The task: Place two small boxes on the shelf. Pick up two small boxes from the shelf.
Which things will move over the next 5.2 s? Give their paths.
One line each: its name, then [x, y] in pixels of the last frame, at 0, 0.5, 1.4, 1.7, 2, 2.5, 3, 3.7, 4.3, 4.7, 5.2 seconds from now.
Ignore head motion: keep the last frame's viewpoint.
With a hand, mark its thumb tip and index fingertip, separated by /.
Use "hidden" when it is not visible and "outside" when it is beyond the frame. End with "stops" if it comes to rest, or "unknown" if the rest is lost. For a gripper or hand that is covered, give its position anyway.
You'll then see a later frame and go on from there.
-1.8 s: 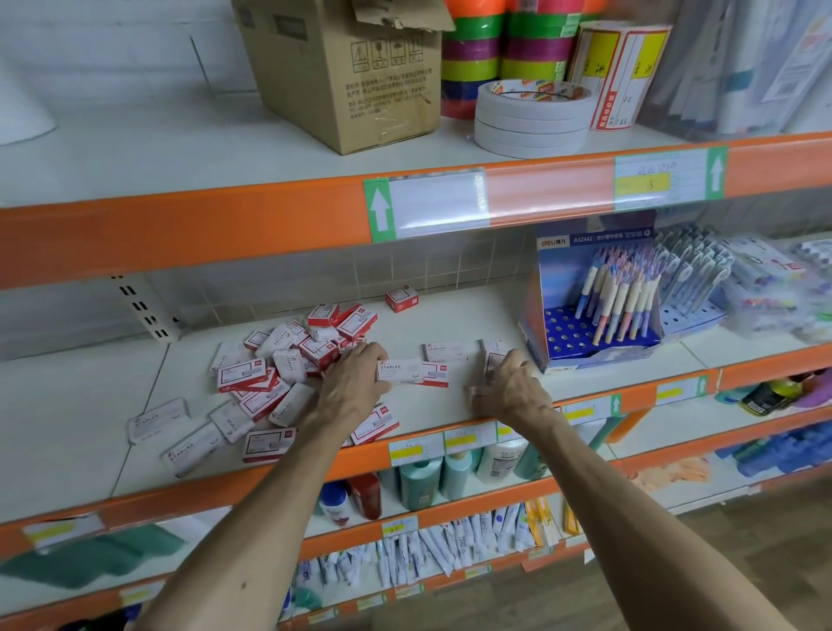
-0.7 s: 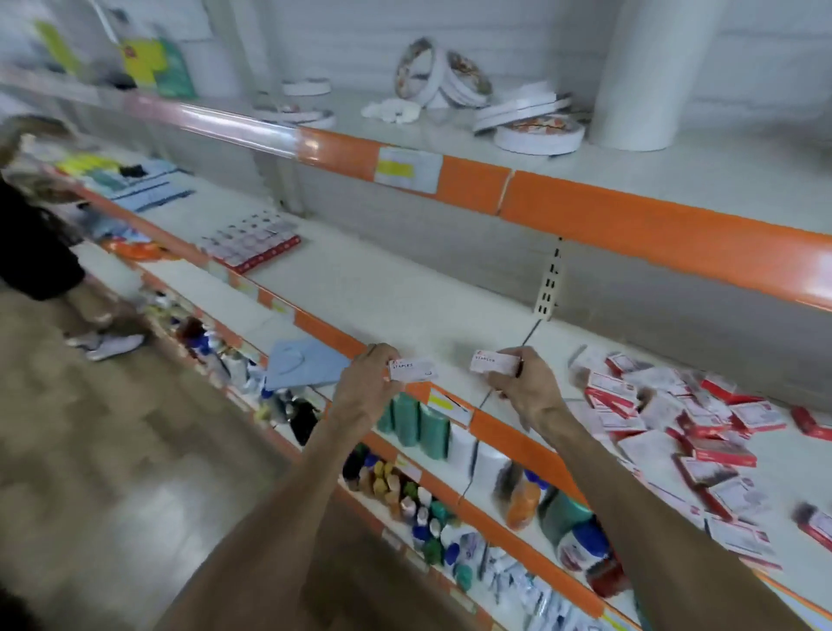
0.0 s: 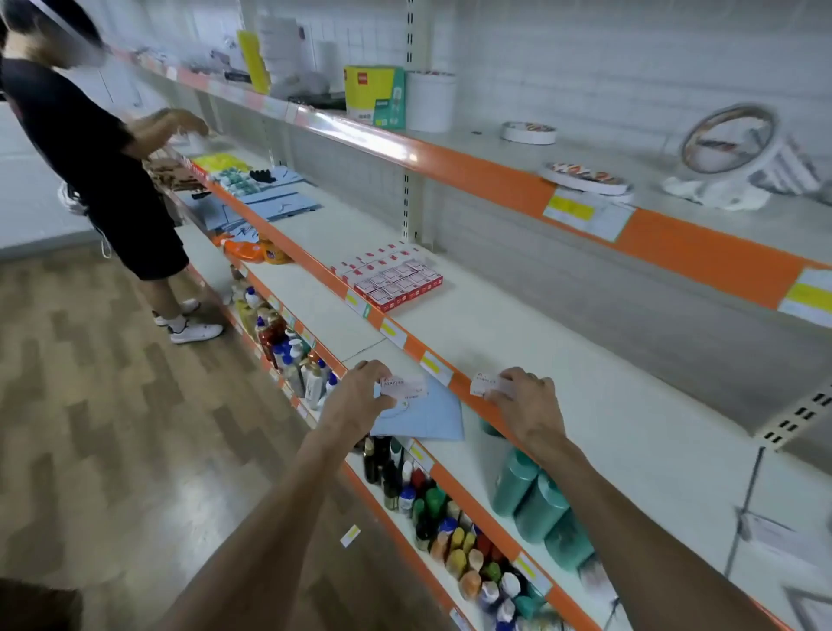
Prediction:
small white staples box: [403, 388] [384, 314] [426, 301] [419, 318] [413, 321] stops
small white staples box: [491, 386] [444, 313] [457, 315] [445, 335] [439, 338] [429, 340] stops
left hand: [389, 398]/[388, 381] [372, 319]/[372, 303] [414, 301]/[422, 289] [407, 313]/[419, 301] [403, 317]/[414, 307] [402, 314]/[415, 313] [409, 306]/[420, 309] [605, 501]/[634, 505] outside [816, 609]/outside [762, 542]/[770, 509]
right hand: [495, 388]/[502, 376] [442, 315]/[451, 306] [445, 314]/[458, 308] [433, 331]/[447, 326] [426, 335]/[439, 329] [430, 334]/[429, 329] [438, 335]/[441, 325] [674, 598]/[725, 630] outside outside outside

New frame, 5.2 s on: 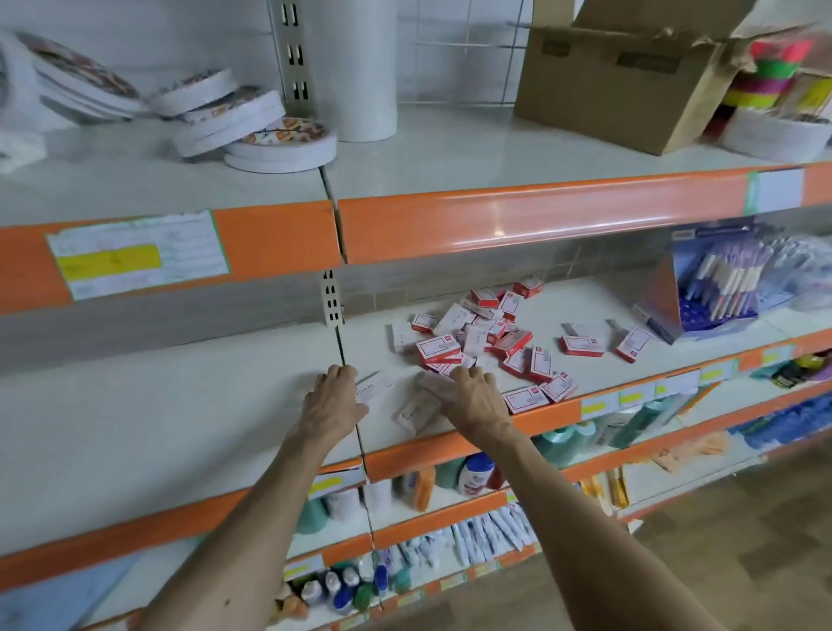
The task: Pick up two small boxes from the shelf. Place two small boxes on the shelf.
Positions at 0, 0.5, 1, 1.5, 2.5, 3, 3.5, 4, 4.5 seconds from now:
small white staples box: [373, 386] [373, 389] [311, 398] [104, 481] outside outside outside outside outside
small white staples box: [437, 385] [435, 383] [435, 377] [236, 410] outside outside outside outside outside
left hand: [362, 404]/[353, 375] [371, 399]/[355, 381] [305, 411]/[295, 389] [76, 512]/[59, 501] outside outside outside outside outside
right hand: [450, 400]/[457, 378] [454, 388]/[459, 373] [454, 383]/[459, 357] [266, 405]/[269, 389] outside outside outside outside outside

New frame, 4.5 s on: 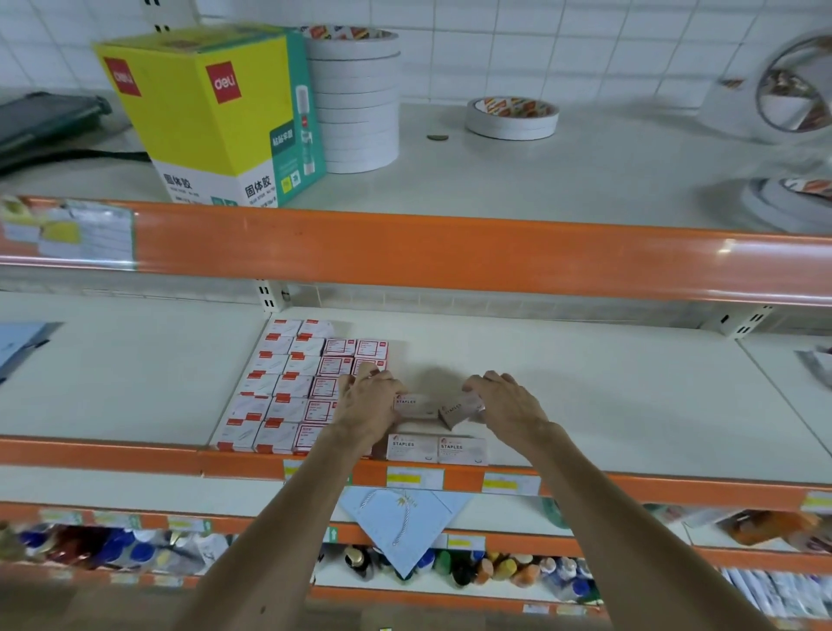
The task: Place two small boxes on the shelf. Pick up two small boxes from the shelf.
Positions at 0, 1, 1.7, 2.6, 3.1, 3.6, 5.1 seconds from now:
small white staples box: outside outside outside outside outside outside [826, 433]
left hand: [403, 409]/[408, 387] [407, 429]/[404, 409] [580, 411]/[598, 384] outside outside outside outside/[818, 417]
right hand: [473, 411]/[465, 384] [490, 423]/[467, 420] [694, 463]/[724, 429] outside outside outside outside

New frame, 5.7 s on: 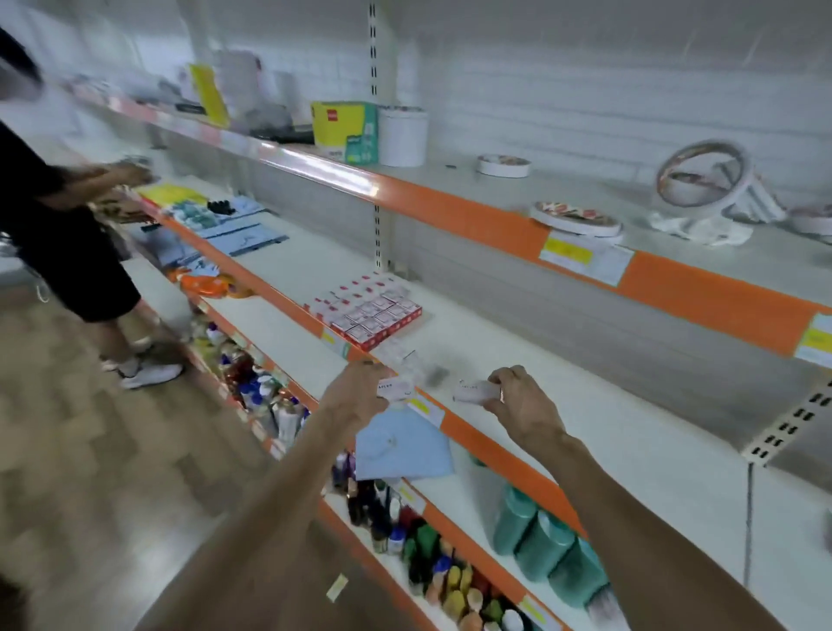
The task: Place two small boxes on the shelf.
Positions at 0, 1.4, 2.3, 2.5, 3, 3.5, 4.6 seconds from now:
small white staples box: [395, 388] [410, 311] [400, 329] [399, 328] [402, 330] hidden [396, 328]
small white staples box: [476, 392] [455, 329] [425, 344] stops
left hand: [384, 396]/[387, 369] [405, 314]/[418, 303] [398, 337]/[412, 326] [398, 335]/[411, 328] [405, 332]/[410, 331] [399, 332]/[410, 336] [538, 406]/[569, 382]
right hand: [489, 396]/[494, 379] [464, 338]/[474, 332] [438, 356]/[446, 348] [443, 353]/[446, 349] [441, 351]/[443, 349] [444, 358]/[450, 353] [568, 435]/[611, 433]

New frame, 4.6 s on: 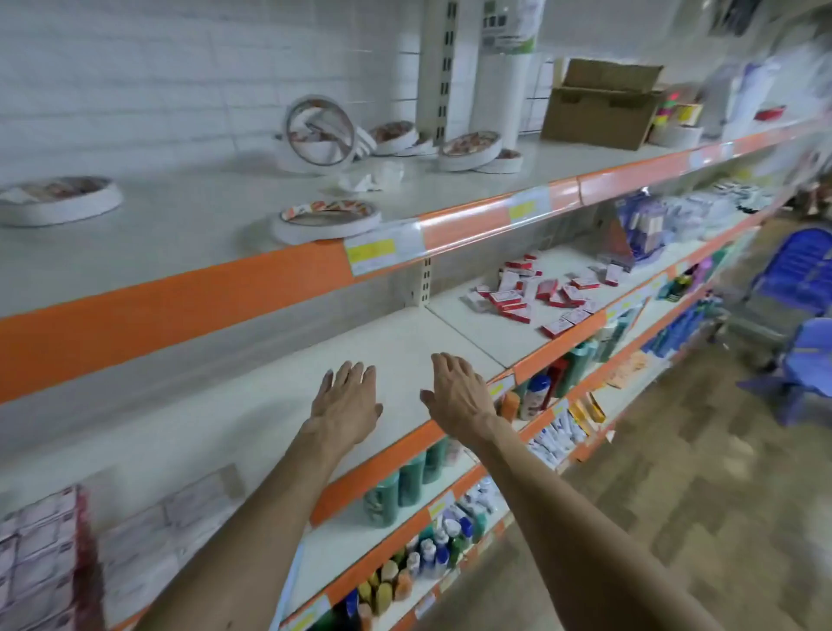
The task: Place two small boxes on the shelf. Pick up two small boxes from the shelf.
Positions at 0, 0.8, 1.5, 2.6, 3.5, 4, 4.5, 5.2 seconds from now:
small white staples box: hidden [488, 299] [488, 299] hidden hidden [456, 328] [293, 512] [70, 555]
small white staples box: hidden [537, 290] [537, 290] [536, 289] [543, 283] [492, 304] [379, 423] [177, 455]
left hand: [377, 396]/[368, 358] [621, 380]/[603, 358] [564, 301]/[554, 290] [508, 313]/[479, 289] [514, 317]/[486, 298] [471, 344]/[444, 317] [314, 535]/[260, 503] [73, 583]/[38, 543]
right hand: [423, 387]/[434, 357] [677, 378]/[681, 364] [619, 297]/[617, 287] [539, 281]/[529, 282] [550, 273]/[547, 276] [496, 292]/[490, 298] [389, 402]/[367, 404] [191, 432]/[159, 428]

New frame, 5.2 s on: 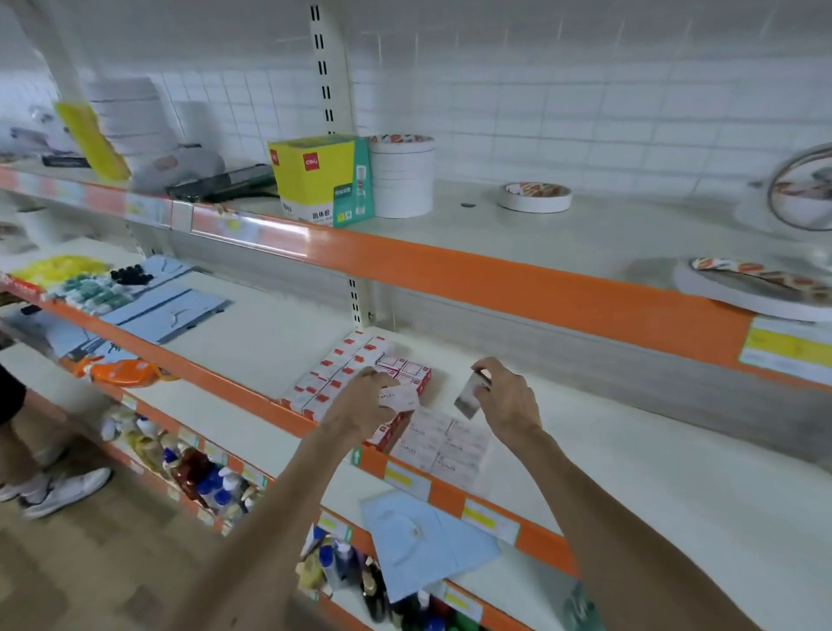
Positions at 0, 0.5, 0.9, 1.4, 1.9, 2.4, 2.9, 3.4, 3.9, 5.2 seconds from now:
small white staples box: [399, 397] [425, 374] [442, 379] [441, 384] [440, 401] [438, 401] [441, 401] hidden hidden hidden
small white staples box: [472, 393] [474, 379] [485, 394] [472, 397] [472, 412] [465, 411] [467, 411] hidden hidden hidden
left hand: [391, 411]/[395, 379] [415, 385]/[431, 362] [430, 383]/[451, 369] [428, 386]/[449, 372] [438, 397]/[448, 390] [432, 394]/[446, 392] [449, 381]/[463, 374] [690, 511]/[716, 504] outside outside
right hand: [489, 387]/[476, 368] [497, 378]/[488, 365] [505, 396]/[505, 386] [488, 395]/[492, 391] [505, 423]/[487, 404] [492, 425]/[476, 401] [516, 415]/[513, 386] outside unknown

